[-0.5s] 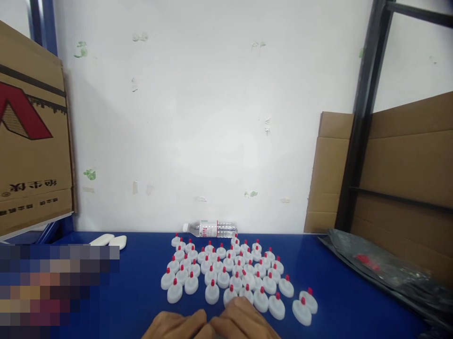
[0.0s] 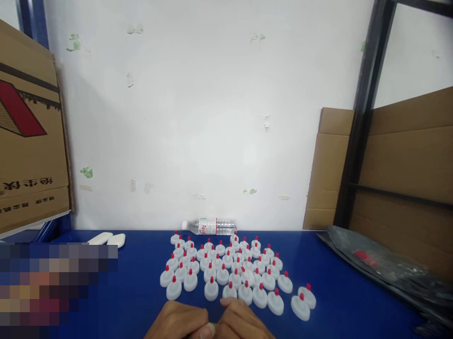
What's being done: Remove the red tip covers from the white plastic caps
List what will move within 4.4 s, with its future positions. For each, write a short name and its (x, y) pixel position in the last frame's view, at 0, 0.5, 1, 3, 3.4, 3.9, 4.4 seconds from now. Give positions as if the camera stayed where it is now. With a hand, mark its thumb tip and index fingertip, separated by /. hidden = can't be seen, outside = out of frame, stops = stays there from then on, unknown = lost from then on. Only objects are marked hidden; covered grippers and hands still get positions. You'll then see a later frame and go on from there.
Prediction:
white plastic cap: hidden (226, 313) (228, 318) (226, 333) stops
white plastic cap: (173, 290) hidden hidden hidden (230, 298) (219, 304) (216, 309)
red tip cover: (174, 279) (174, 279) (174, 279) hidden (184, 305) outside hidden

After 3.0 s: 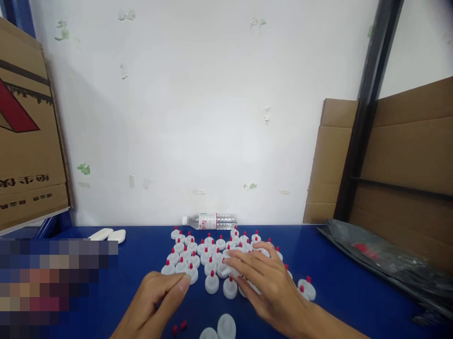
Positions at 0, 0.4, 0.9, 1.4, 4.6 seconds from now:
white plastic cap: hidden (231, 291) (219, 297) (217, 302) (217, 302)
red tip cover: hidden (185, 299) (183, 335) hidden hidden
left hand: (187, 282)/(177, 314) (186, 300)/(184, 313) (181, 260)/(178, 277) (168, 259)/(168, 268) unknown
right hand: (239, 276)/(225, 267) (231, 287)/(227, 289) (224, 297)/(221, 298) (229, 290)/(218, 285) unknown

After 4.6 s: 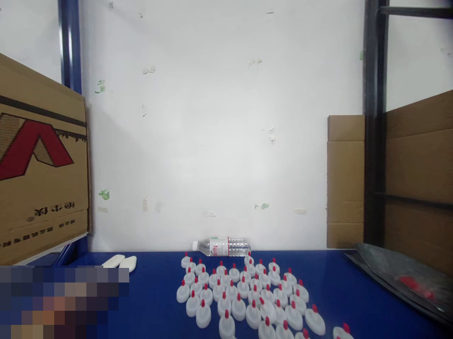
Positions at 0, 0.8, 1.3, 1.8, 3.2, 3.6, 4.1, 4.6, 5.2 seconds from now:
white plastic cap: (226, 327) (226, 327) (225, 331) outside outside stops
white plastic cap: (203, 315) (203, 315) (203, 315) (203, 315) (203, 315) (203, 320) outside outside outside
red tip cover: (226, 314) (226, 314) (224, 317) outside hidden hidden hidden hidden hidden
red tip cover: (202, 303) (202, 303) (202, 303) (202, 303) (202, 303) (202, 308) outside hidden hidden

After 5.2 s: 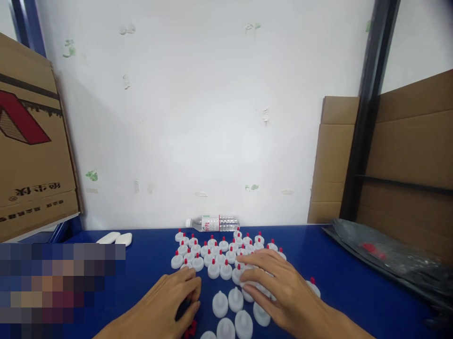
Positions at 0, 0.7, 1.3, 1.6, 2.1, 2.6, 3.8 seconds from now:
white plastic cap: (243, 324) (254, 335) hidden hidden hidden hidden hidden
white plastic cap: (261, 314) (252, 315) (244, 315) stops
white plastic cap: (186, 269) (186, 269) (186, 272) (198, 267) (212, 283) (234, 308) hidden
red tip cover: hidden hidden (185, 263) (193, 259) hidden hidden hidden
left hand: (196, 303)/(193, 312) (182, 261)/(188, 253) (184, 263)/(185, 270) (194, 262)/(189, 268) unknown
right hand: (249, 283)/(243, 284) (256, 323)/(256, 334) (247, 327)/(253, 338) (244, 331)/(238, 312) unknown

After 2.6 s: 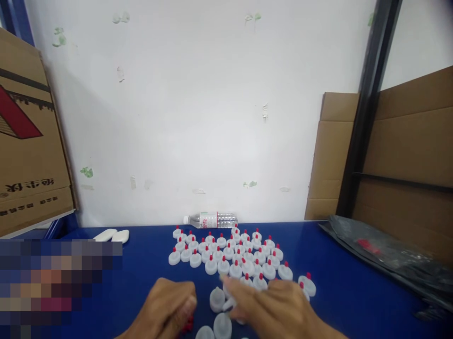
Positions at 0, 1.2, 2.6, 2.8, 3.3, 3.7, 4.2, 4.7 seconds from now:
white plastic cap: (231, 303) hidden hidden hidden hidden hidden hidden (259, 304)
left hand: (186, 288)/(186, 311) (197, 294)/(189, 307) unknown
right hand: (236, 309)/(225, 281) (254, 299)/(263, 316) unknown

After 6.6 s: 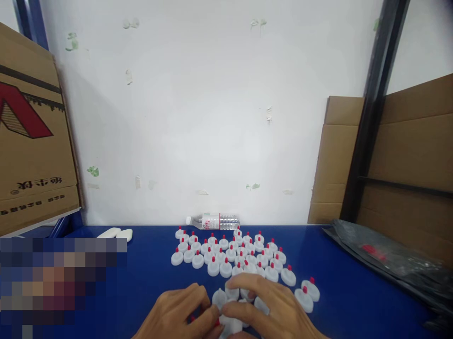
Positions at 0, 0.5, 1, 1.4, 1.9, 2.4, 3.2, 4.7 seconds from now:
white plastic cap: (231, 323) (227, 326) (252, 283) (265, 259) (263, 280) (262, 290) hidden hidden
white plastic cap: (177, 258) (177, 258) (177, 258) (177, 258) (177, 258) (178, 257) (214, 278) (228, 304)
red tip cover: (217, 323) (209, 311) (204, 300) (200, 294) (198, 302) (195, 298) hidden hidden
red tip cover: (177, 250) (177, 250) (177, 250) (177, 250) (177, 250) (185, 261) (202, 286) (197, 317)
left hand: (212, 317)/(213, 320) (220, 329)/outside unknown
right hand: outside/(225, 308) outside/(224, 324) (266, 261)/(252, 256) (257, 260)/(255, 259) (260, 282)/(263, 283) (260, 282)/(262, 287) (240, 313)/(233, 261) (232, 310)/(223, 285)

